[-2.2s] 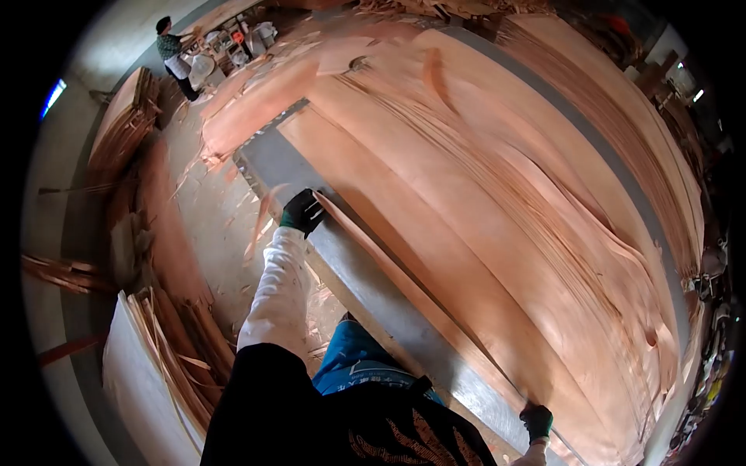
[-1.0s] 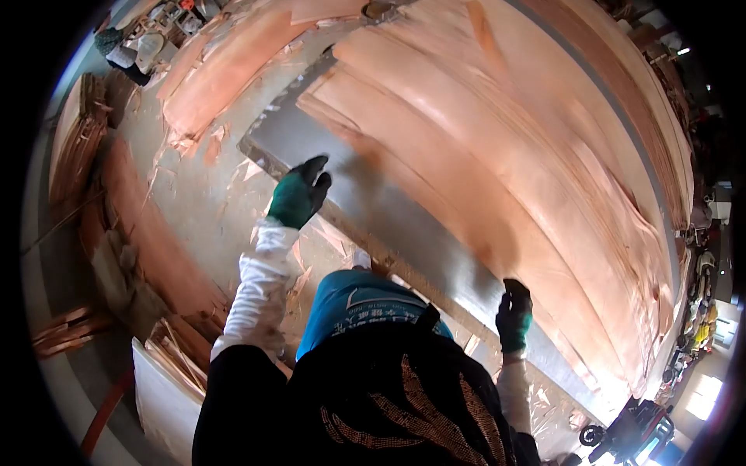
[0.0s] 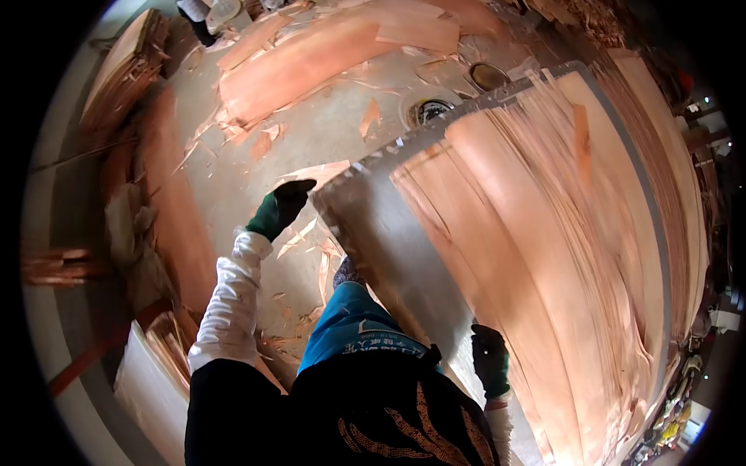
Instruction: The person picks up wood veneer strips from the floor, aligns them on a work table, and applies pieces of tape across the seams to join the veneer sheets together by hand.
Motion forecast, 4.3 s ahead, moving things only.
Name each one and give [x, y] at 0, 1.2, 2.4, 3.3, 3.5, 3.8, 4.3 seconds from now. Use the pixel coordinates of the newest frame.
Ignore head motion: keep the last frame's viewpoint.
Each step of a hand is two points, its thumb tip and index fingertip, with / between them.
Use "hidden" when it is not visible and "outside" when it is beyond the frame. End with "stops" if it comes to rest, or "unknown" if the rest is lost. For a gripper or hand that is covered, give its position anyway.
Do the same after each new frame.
white perforated tape strip: hidden hidden hidden [522, 37] [476, 31] [420, 58] [449, 80]
left hand: [306, 199]/[313, 184] [464, 53]/[466, 51] [497, 61]/[502, 59] [511, 31]/[517, 29] [442, 7]/[452, 2] [308, 50]/[313, 41] [434, 78]/[439, 78]
right hand: [477, 339]/[477, 330] [527, 78]/[523, 69] [530, 71]/[526, 68] [516, 45]/[515, 39] [511, 67]/[510, 64] [498, 76]/[497, 76] [462, 86]/[461, 84]

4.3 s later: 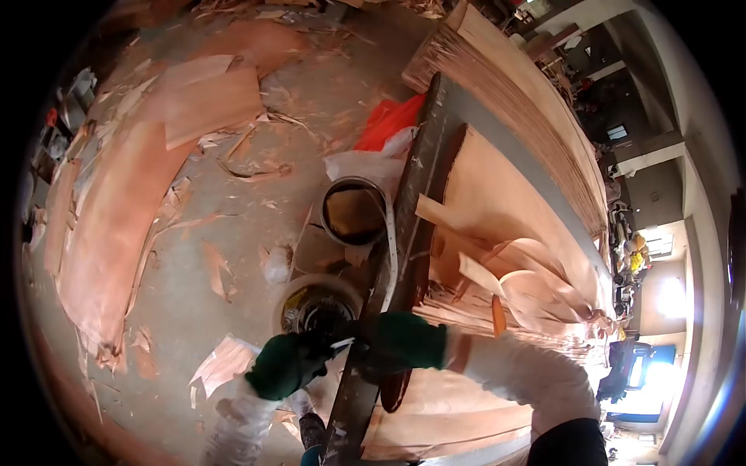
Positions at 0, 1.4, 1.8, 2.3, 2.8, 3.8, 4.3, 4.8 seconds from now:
white perforated tape strip: [343, 344] [231, 320] [235, 322] [233, 323] [232, 318] [282, 291] [411, 268] [506, 246]
white perforated tape supply length: [392, 250] [409, 265] [412, 260] [398, 252] [379, 236] [332, 230] stops
left hand: [325, 364]/[327, 350] [208, 350]/[216, 356] [201, 354]/[211, 358] [201, 354]/[211, 359] [203, 346]/[214, 348] [273, 310]/[277, 293] [350, 244]/[349, 216] [346, 247]/[345, 218]
right hand: [366, 343]/[357, 331] [404, 136]/[404, 129] [409, 134]/[407, 128] [411, 142]/[409, 133] [408, 143]/[408, 134] [295, 281]/[294, 268] [347, 203]/[349, 199] [677, 280]/[679, 281]

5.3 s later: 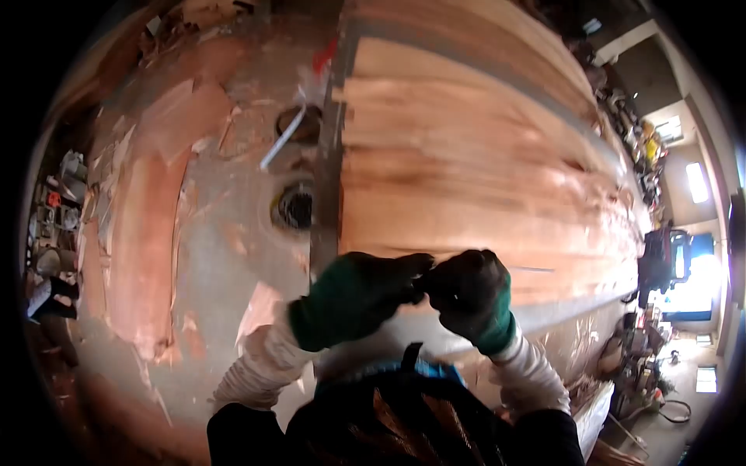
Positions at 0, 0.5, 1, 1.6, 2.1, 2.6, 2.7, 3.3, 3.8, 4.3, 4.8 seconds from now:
white perforated tape strip: [422, 280] [382, 444] [335, 446] [352, 345] [358, 310] [417, 311] [425, 311] [484, 310] [521, 316] [547, 319] [558, 293]
right hand: [433, 281]/[431, 276] [445, 306]/[446, 293] [391, 310]/[385, 289] [387, 315]/[383, 295] [387, 312]/[384, 297] [359, 318]/[353, 303] [362, 319]/[353, 305] [498, 303]/[496, 298] [477, 316]/[477, 303] [569, 295]/[569, 291] [565, 294]/[565, 290]

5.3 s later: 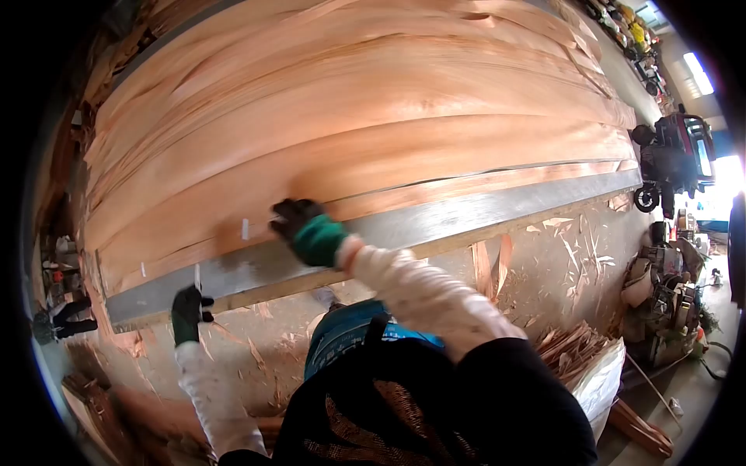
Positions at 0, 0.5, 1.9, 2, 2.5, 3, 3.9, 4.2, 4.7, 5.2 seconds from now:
white perforated tape strip: [197, 280] [396, 216] [552, 169] [552, 165] [528, 204] [600, 187] [610, 195] [606, 178] [634, 161] [632, 189]
left hand: [195, 288]/[199, 288] [392, 230]/[391, 226] [554, 180]/[549, 178] [554, 169]/[550, 170] [525, 165]/[517, 172] [606, 198]/[599, 195] [605, 167]/[602, 170] [610, 182]/[605, 182] [636, 164]/[633, 163] [633, 164]/[628, 159]
right hand: [293, 236]/[283, 222] [450, 182]/[450, 173] [566, 165]/[566, 160] [570, 164]/[568, 159] [558, 177]/[551, 165] [616, 161]/[616, 155] [608, 172]/[608, 160] [631, 164]/[629, 156] [635, 161]/[634, 156] [640, 166]/[638, 158]

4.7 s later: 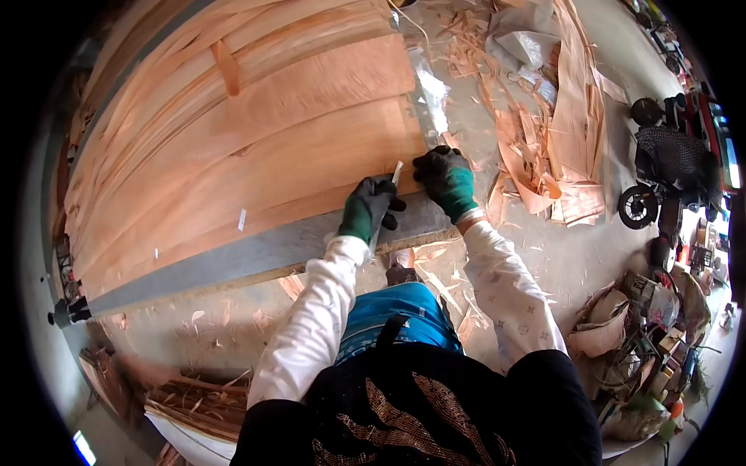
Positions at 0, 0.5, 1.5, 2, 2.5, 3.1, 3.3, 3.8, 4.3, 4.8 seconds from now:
white perforated tape strip: [394, 181] [321, 258] [225, 373] [189, 322] [196, 366] [152, 281] [139, 260] [155, 280] stops
wide veneer sheet: [181, 146] [181, 146] [146, 195] [151, 201] [145, 234] [133, 232] [142, 224] stops
long narrow bent veneer strip: hidden hidden hidden hidden hidden [34, 253] [34, 253] [34, 253] [45, 188] hidden
left hand: [390, 189]/[390, 186] [395, 187]/[391, 175] [158, 374]/[162, 368] [150, 337]/[152, 334] [120, 374]/[115, 364] [57, 343]/[56, 336] [50, 321]/[51, 314] [87, 175]/[83, 168] [101, 132]/[102, 127] [79, 149]/[80, 147]
right hand: [420, 174]/[419, 163] [412, 191]/[400, 171] [162, 191]/[151, 155] [165, 219]/[155, 209] [179, 252]/[168, 239] [173, 252]/[173, 242] [144, 255]/[146, 250] [137, 252]/[138, 248] [139, 241]/[141, 237] [133, 232]/[133, 227]

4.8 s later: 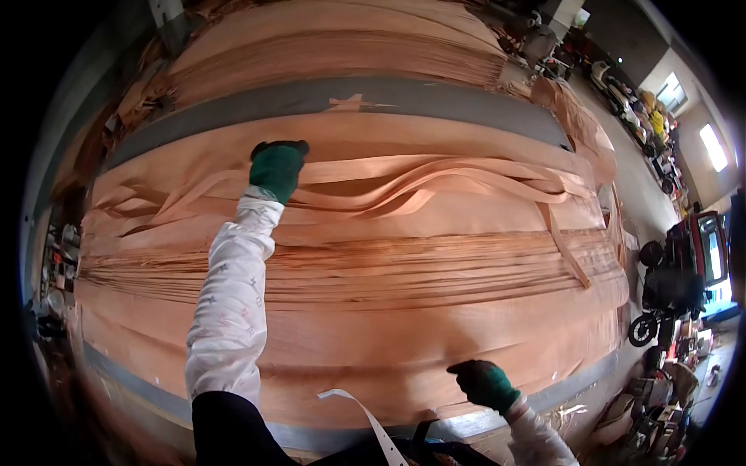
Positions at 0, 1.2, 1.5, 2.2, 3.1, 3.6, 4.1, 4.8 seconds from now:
long narrow bent veneer strip: [282, 172] outside outside [578, 449] [449, 444] [426, 441] outside [205, 423]
left hand: [298, 154]/[303, 152] [279, 453]/[278, 445] [269, 444]/[266, 437] [421, 452]/[409, 450] [401, 422]/[383, 420] [401, 407]/[382, 408] [370, 436]/[364, 424] [203, 413]/[202, 410]
right hand: [461, 383]/[452, 375] [529, 321]/[517, 311] [560, 353]/[560, 350] [603, 356]/[606, 359] [599, 352]/[601, 355] [601, 351]/[600, 355] [453, 407]/[458, 404] [459, 403]/[464, 404]

